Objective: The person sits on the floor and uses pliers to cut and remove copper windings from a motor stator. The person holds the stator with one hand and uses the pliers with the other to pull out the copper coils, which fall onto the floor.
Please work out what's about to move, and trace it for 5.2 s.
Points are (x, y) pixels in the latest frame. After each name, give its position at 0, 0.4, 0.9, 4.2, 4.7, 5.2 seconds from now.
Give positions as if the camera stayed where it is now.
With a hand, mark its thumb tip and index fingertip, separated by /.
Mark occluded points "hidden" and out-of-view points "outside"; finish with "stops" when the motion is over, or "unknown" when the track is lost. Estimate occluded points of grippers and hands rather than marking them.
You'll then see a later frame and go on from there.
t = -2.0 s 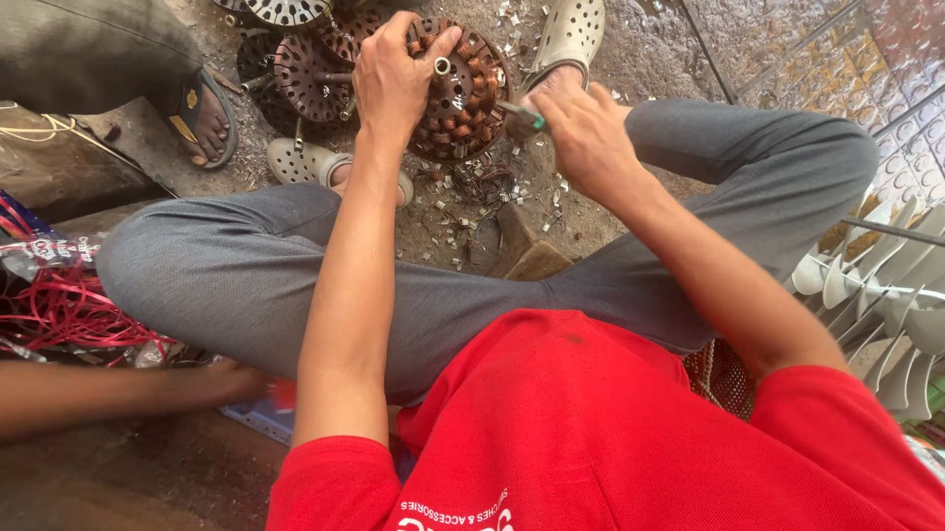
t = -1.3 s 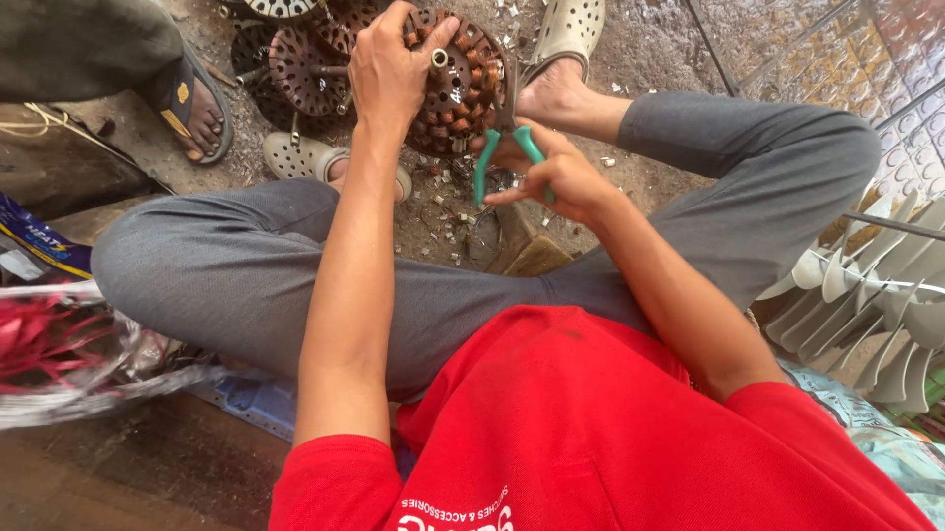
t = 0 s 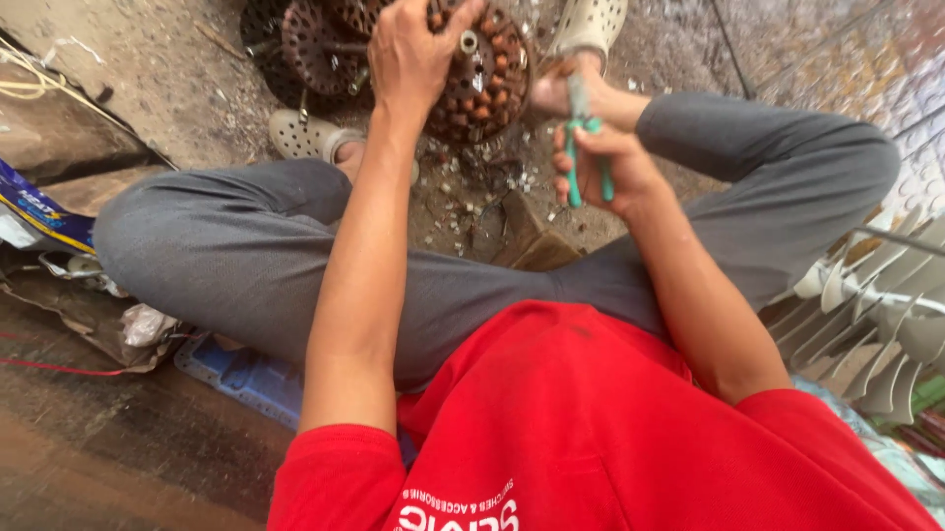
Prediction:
green-handled pliers: (580, 117) (600, 40) (558, 30) (567, 91) (660, 55) (602, 141)
small copper coil piece: (563, 66) outside hidden hidden hidden hidden
left hand: (475, 6)/(437, 0) outside/(438, 5) outside unknown
right hand: (576, 131)/(557, 139) (569, 105)/(558, 69) (567, 79)/(554, 60) (590, 111)/(597, 104) (643, 77)/(630, 58) (588, 160)/(582, 146)

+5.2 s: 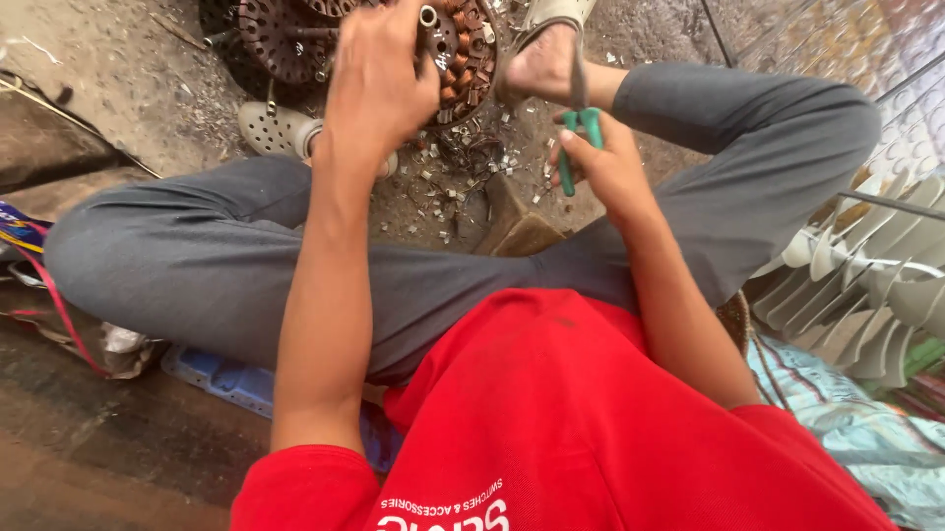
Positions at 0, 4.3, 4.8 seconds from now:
green-handled pliers: (579, 112) (578, 140) (536, 219)
motor stator with copper windings: (433, 50) hidden (433, 104)
right hand: (566, 134)/(560, 118) (561, 159)/(544, 130) (538, 249)/(496, 218)

